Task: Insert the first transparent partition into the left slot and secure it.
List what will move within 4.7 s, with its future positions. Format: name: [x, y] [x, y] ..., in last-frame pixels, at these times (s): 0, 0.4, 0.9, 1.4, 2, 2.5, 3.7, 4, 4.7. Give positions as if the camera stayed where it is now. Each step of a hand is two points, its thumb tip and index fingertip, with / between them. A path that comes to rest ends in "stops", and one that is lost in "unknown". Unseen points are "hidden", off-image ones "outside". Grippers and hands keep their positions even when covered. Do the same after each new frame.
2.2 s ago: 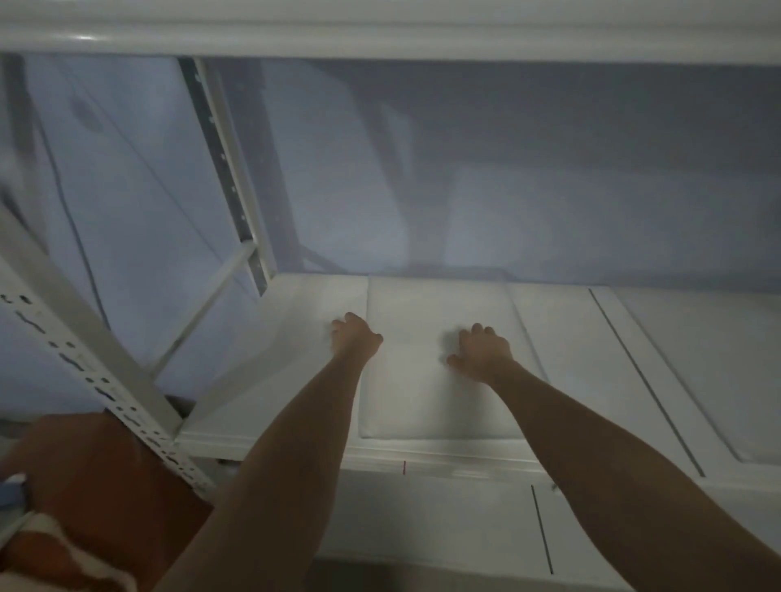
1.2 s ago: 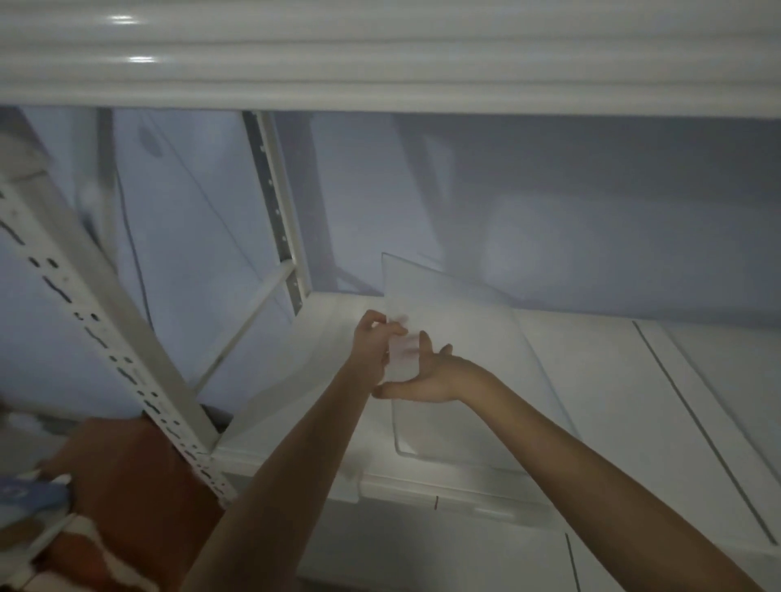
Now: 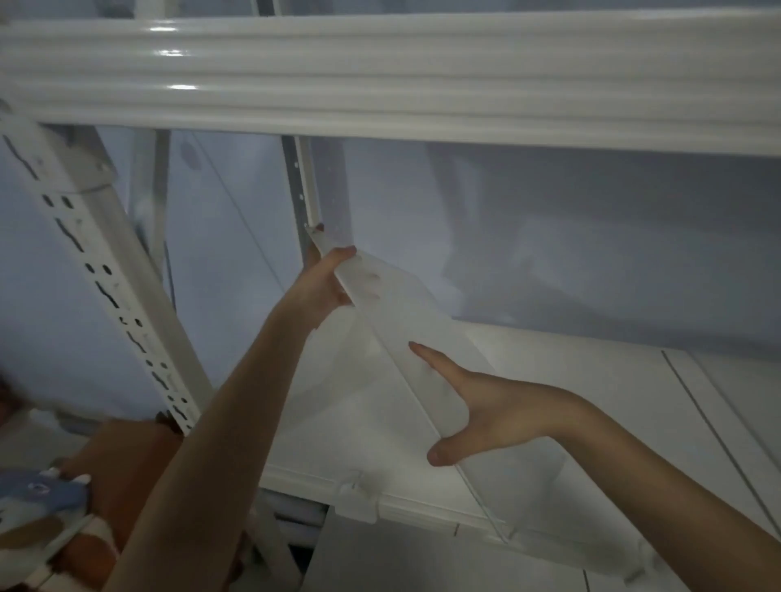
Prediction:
transparent partition panel: [433, 378] [352, 302] [320, 273] [333, 300] [340, 301] [334, 303] [329, 302] stops
left hand: [360, 254]/[345, 226] [315, 221]/[277, 158] [317, 225]/[274, 146] [349, 256]/[326, 142] [366, 244]/[343, 129] [356, 240]/[346, 130] [350, 230]/[323, 108] [350, 236]/[338, 126] [351, 241]/[341, 129]
right hand: [429, 458]/[415, 341] [355, 438]/[361, 314] [317, 417]/[344, 310] [336, 436]/[358, 330] [329, 436]/[366, 332] [326, 435]/[360, 331] stops

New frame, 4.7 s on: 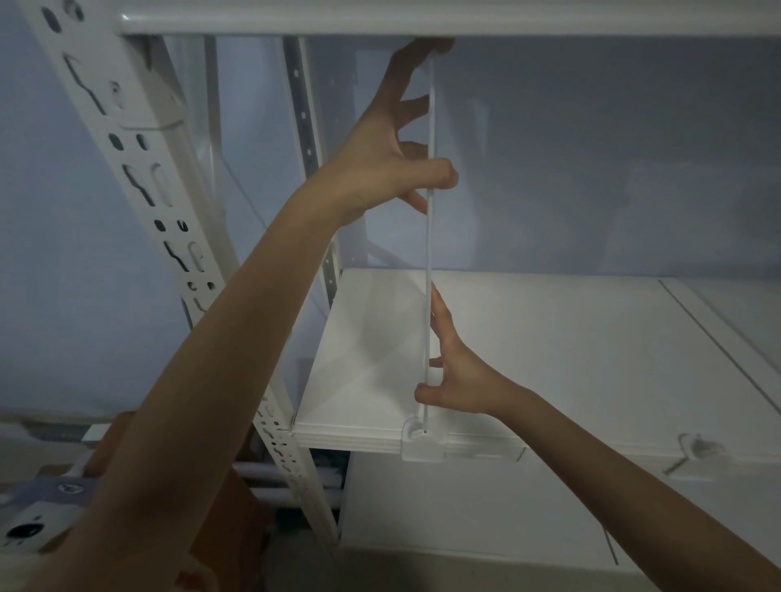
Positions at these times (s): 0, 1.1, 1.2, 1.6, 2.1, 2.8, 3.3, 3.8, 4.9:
transparent partition panel: [430, 242] [442, 244] [444, 245] [443, 246] [433, 255] [439, 257] [450, 244] [450, 244] [438, 248]
left hand: [464, 172]/[442, 49] [476, 187]/[465, 48] [476, 190]/[467, 48] [472, 204]/[451, 54] [458, 218]/[432, 87] [470, 232]/[451, 99] [450, 244]/[383, 111] [453, 357]/[409, 338] [427, 445]/[410, 414]
right hand: [406, 390]/[425, 281] [411, 389]/[427, 293] [412, 390]/[426, 300] [412, 397]/[428, 301] [407, 391]/[427, 307] [414, 409]/[424, 306] [452, 432]/[469, 327] [523, 464]/[528, 432] [424, 434]/[420, 436]

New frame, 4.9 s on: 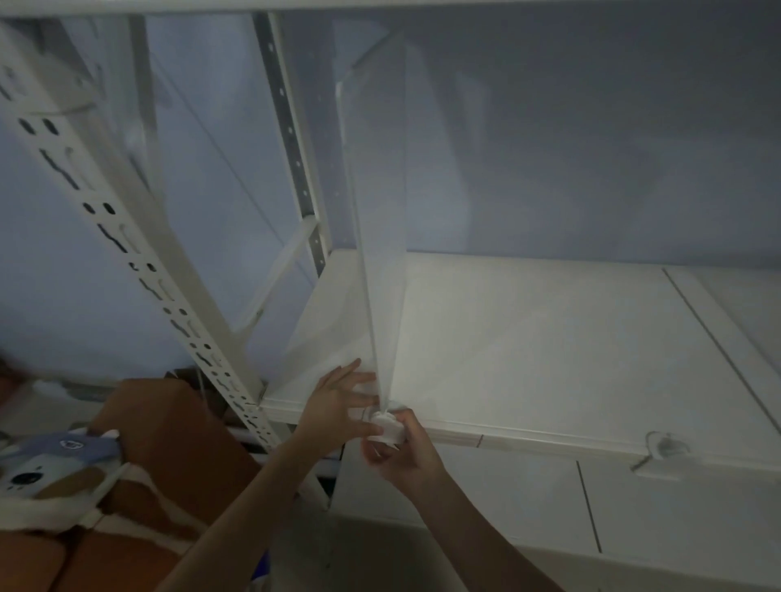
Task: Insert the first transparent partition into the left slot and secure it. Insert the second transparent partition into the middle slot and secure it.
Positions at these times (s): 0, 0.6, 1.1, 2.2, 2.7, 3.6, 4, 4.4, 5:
transparent partition panel: [381, 232] [438, 235] [452, 234] [463, 227] stops
transparent partition panel: [747, 305] [747, 305] [747, 305] [747, 305] [747, 305] [747, 305] outside outside outside
white slotted shelf clamp: [387, 427] [429, 433] [445, 436] [468, 437] stops
left hand: [383, 426]/[374, 396] [428, 430]/[419, 406] [444, 434]/[436, 408] [563, 497]/[522, 473] outside/[777, 369] outside/[753, 284] outside/[750, 289] [767, 291]/[754, 301] [764, 280]/[737, 249]
right hand: [379, 416]/[375, 418] [423, 421]/[416, 425] [442, 425]/[434, 431] [769, 463]/[705, 428] outside outside outside outside outside

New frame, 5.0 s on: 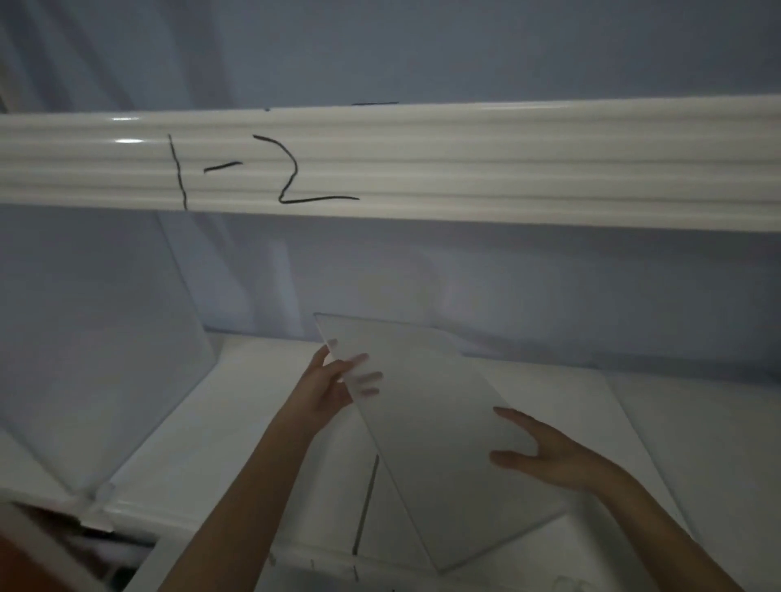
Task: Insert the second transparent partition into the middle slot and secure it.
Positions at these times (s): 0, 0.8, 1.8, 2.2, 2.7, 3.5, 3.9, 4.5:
transparent partition panel: [445, 427] [359, 411] [233, 356] [242, 346] [228, 332] [214, 341] [230, 357] [228, 349]
left hand: [351, 368]/[343, 340] [272, 353]/[271, 317] [148, 278]/[137, 211] [173, 271]/[162, 209] [136, 272]/[125, 212] [151, 292]/[141, 209] [204, 282]/[176, 189] [198, 274]/[177, 185]
right hand: [487, 461]/[490, 406] [271, 527]/[338, 399] [222, 500]/[229, 376] [216, 479]/[248, 359] [200, 453]/[219, 348] [165, 447]/[228, 344] [205, 449]/[228, 344] [196, 450]/[217, 340]

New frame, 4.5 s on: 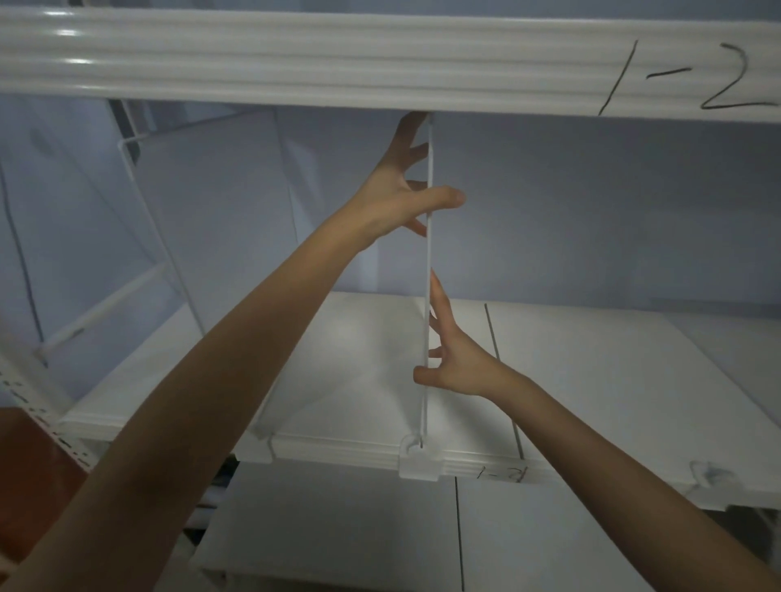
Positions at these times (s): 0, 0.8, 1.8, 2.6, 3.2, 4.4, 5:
left hand: [460, 196]/[428, 110] [448, 198]/[420, 109] [436, 203]/[403, 116] [458, 239]/[433, 136] [462, 243]/[415, 138] [416, 467]/[413, 432] [416, 468]/[418, 415]
right hand: [407, 370]/[426, 268] [402, 374]/[430, 273] [398, 385]/[420, 280] [408, 403]/[430, 308] [420, 415]/[429, 355] [415, 450]/[410, 457] [416, 453]/[413, 459]

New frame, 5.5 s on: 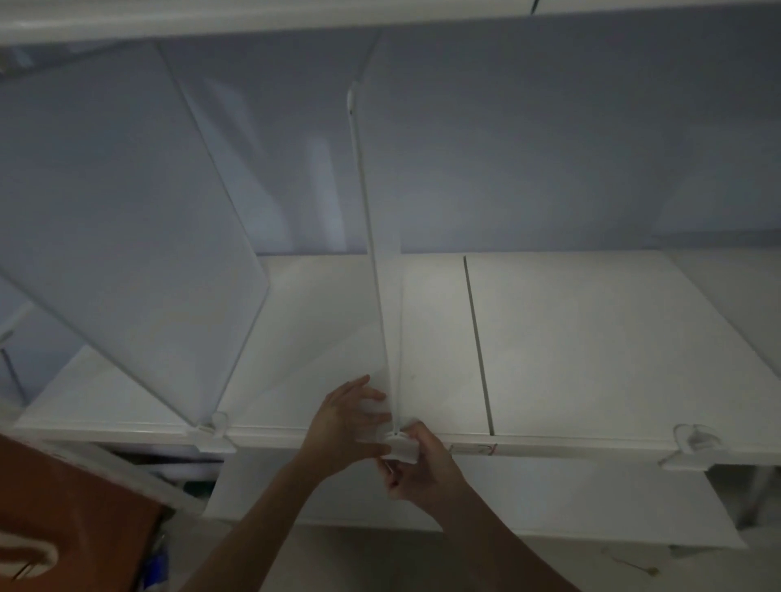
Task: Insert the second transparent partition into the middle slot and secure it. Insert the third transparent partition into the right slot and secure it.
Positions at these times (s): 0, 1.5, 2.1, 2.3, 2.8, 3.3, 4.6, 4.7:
transparent partition panel: [381, 250] [442, 251] [455, 245] [456, 244] [495, 244] [504, 252] [514, 300] [514, 300]
white slotted shelf clamp: [399, 447] [461, 449] [480, 449] [481, 448] [499, 447] [504, 444] hidden hidden
left hand: [390, 456]/[384, 397] [445, 460]/[439, 413] [479, 463]/[466, 407] [479, 457]/[467, 400] [494, 449]/[481, 415] [488, 457]/[481, 417] outside/[774, 340] outside/[774, 341]
right hand: [389, 437]/[384, 441] [448, 439]/[444, 447] [463, 438]/[462, 442] [464, 436]/[463, 443] [484, 431]/[480, 441] [509, 427]/[486, 446] outside outside

